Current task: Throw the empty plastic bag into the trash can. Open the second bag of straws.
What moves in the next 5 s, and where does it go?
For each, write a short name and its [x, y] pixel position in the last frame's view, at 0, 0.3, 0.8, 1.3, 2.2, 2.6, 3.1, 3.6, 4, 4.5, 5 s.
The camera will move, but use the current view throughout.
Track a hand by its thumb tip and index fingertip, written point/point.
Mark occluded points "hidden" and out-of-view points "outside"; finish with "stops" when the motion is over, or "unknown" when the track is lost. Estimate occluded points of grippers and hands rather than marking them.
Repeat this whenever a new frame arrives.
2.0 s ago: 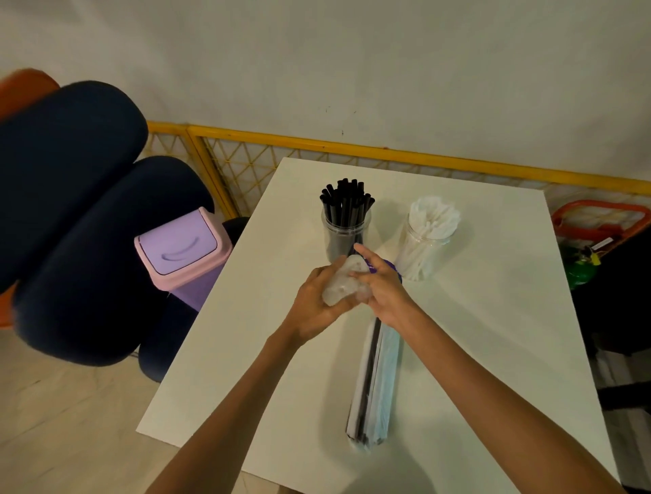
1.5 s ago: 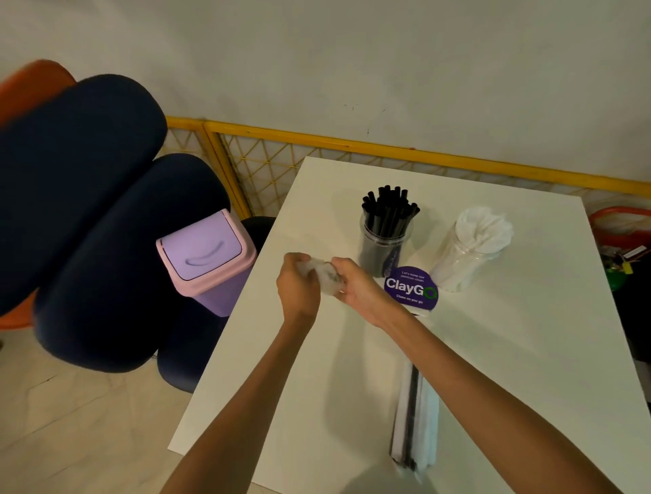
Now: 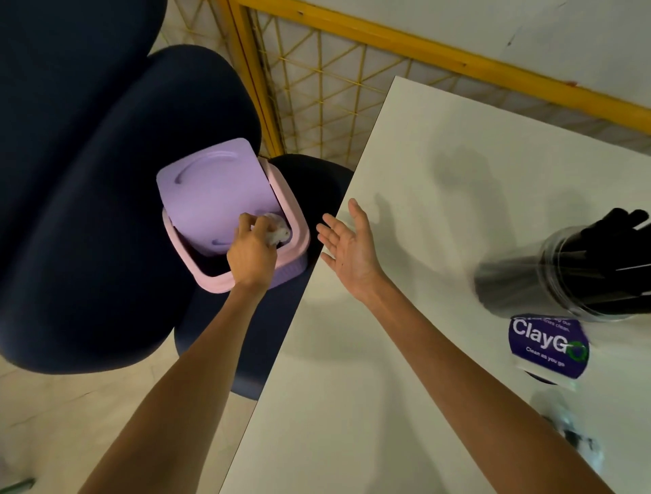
clear plastic bag of black and white straws: [572, 433] [572, 433] [572, 433] [572, 433] [553, 482] [548, 463] outside outside outside outside outside
left hand: [263, 244]/[265, 227] [275, 238]/[274, 234] [320, 238]/[316, 219] [487, 361]/[470, 327] outside/[532, 466] outside/[537, 457] outside outside outside outside outside
right hand: [345, 204]/[321, 212] [340, 205]/[318, 210] [374, 226]/[345, 227] [575, 374]/[514, 349] outside/[589, 475] [631, 483]/[575, 468] outside outside outside outside outside

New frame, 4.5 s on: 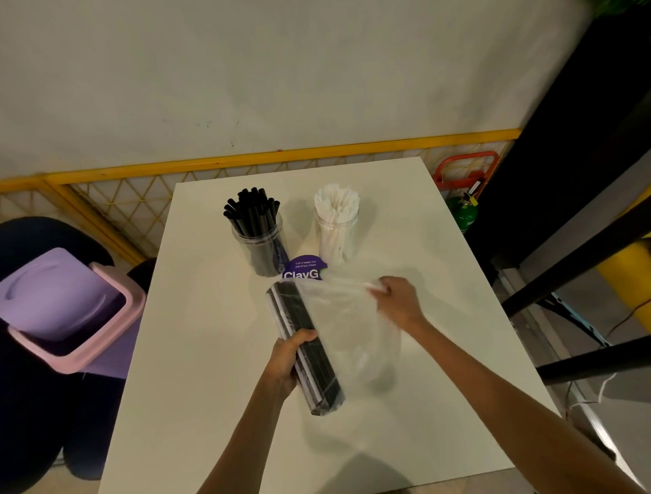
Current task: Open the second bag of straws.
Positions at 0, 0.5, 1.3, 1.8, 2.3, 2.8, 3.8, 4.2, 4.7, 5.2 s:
clear plastic bag of black and white straws: [323, 341] [319, 343] [335, 339] [326, 331] [313, 331] [309, 339] [327, 328] [327, 326] [326, 321] [317, 315]
left hand: [320, 338]/[317, 329] [316, 346]/[308, 340] [325, 267]/[328, 283] [293, 276]/[301, 270] [281, 273]/[279, 277] [318, 294]/[296, 274] [297, 314]/[295, 325] [276, 312]/[287, 322] [305, 325]/[294, 318] [267, 314]/[274, 309]
right hand: [363, 291]/[372, 296] [413, 259]/[401, 265] [317, 276]/[313, 282] [337, 252]/[327, 262] [327, 279]/[343, 268] [336, 286]/[329, 280] [371, 288]/[368, 289] [360, 297]/[365, 311] [372, 280]/[368, 283] [358, 308]/[359, 293]

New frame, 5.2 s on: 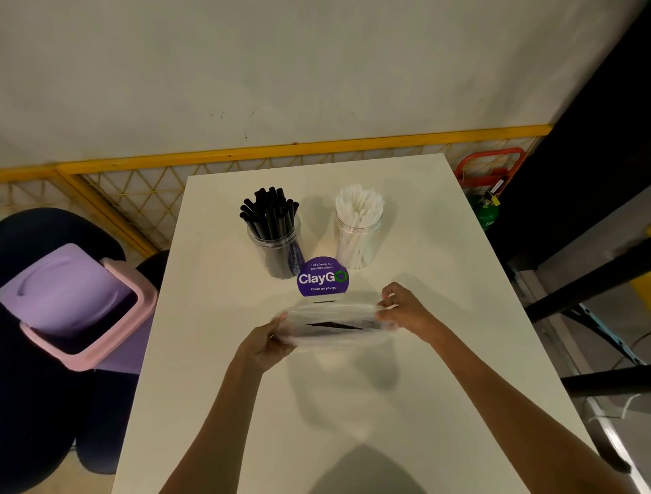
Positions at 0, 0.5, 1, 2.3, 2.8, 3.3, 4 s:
clear plastic bag of black and white straws: [336, 325] [335, 324] [337, 319] [344, 324] [345, 322] [347, 339] [348, 358]
left hand: [283, 322]/[290, 316] [294, 318]/[300, 308] [307, 330]/[306, 290] [320, 322]/[331, 320] [342, 333]/[342, 311] [339, 318]/[341, 314] [344, 328]/[344, 331]
right hand: [378, 319]/[381, 304] [362, 308]/[367, 297] [384, 311]/[362, 293] [391, 303]/[374, 309] [375, 311]/[370, 297] [385, 293]/[382, 284] [368, 326]/[363, 309]

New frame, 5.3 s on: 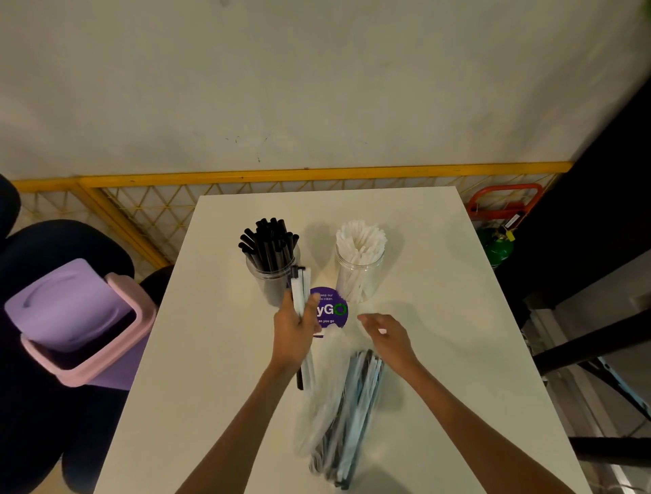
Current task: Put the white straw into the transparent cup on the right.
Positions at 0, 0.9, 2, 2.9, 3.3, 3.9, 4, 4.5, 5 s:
small bunch of white straws: [303, 311] [346, 309] [371, 300] [356, 199] hidden hidden hidden hidden hidden
black straw: hidden hidden [384, 295] [399, 282] [394, 281] [391, 281] [385, 280] [345, 292] [256, 191]
small bunch of white straws: hidden hidden [390, 290] [408, 278] [403, 278] [400, 278] [395, 277] [355, 286] [346, 289]
left hand: [314, 292]/[310, 292] [357, 259]/[361, 274] [365, 262]/[364, 260] [361, 200]/[347, 169] [366, 231]/[371, 221] [381, 230]/[370, 211] [368, 224]/[362, 205] [329, 239]/[330, 233] [230, 152]/[226, 144]
right hand: [364, 319]/[357, 317] [337, 295]/[333, 317] [376, 287]/[363, 302] [392, 268]/[387, 286] [388, 268]/[385, 287] [385, 268]/[373, 283] [380, 267]/[368, 283] [338, 278]/[322, 290] [327, 284]/[317, 292]

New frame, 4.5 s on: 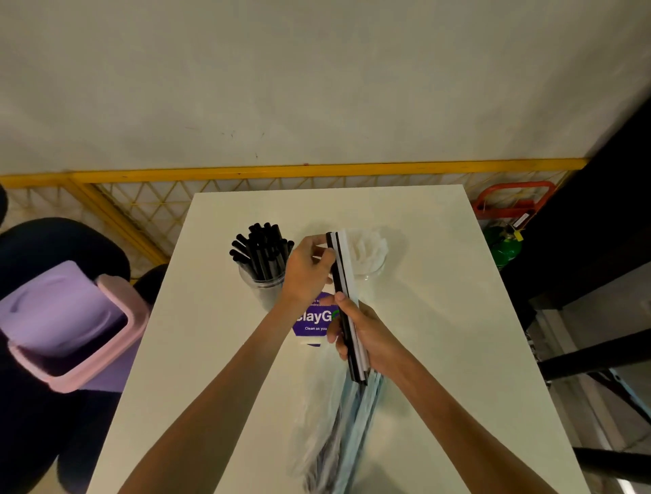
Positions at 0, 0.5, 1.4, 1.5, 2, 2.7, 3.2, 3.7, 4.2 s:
black straw: [343, 306] [245, 199] [252, 224] [256, 242] hidden hidden hidden hidden hidden
small bunch of white straws: [353, 300] [343, 302] [333, 301] [332, 300] [332, 292] [372, 300] [345, 197] [362, 205] [368, 229]
black straw: hidden [337, 302] [328, 301] [335, 307] [340, 296] [380, 302] [407, 294] [419, 294] [417, 292]
left hand: [326, 247]/[327, 240] [215, 157]/[210, 148] [252, 225]/[250, 203] [256, 235]/[259, 220] [272, 229]/[274, 219] [369, 262]/[369, 267] [337, 170]/[327, 164] [364, 183]/[346, 167] [370, 225]/[373, 193]
right hand: [335, 292]/[317, 304] [323, 297]/[313, 305] [334, 285]/[316, 308] [332, 286]/[317, 308] [332, 281]/[320, 300] [371, 284]/[353, 302] [403, 278]/[381, 288] [415, 278]/[394, 288] [413, 276]/[393, 286]

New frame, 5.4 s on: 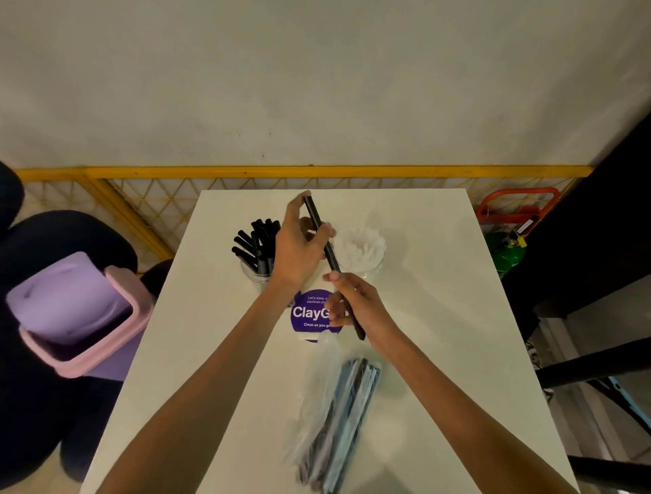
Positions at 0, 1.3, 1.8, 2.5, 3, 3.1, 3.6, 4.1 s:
left hand: [325, 223]/[308, 193] [254, 247]/[256, 238] [284, 286]/[291, 270] [340, 384]/[342, 384] [346, 382]/[342, 383] [346, 381]/[341, 382] [332, 380]/[343, 386] [319, 383]/[327, 391]
right hand: [330, 275]/[321, 280] [315, 292]/[309, 294] [352, 309]/[346, 309] [377, 380]/[370, 384] [372, 375]/[364, 380] [372, 374]/[362, 379] [362, 359]/[364, 350] [366, 364]/[368, 371]

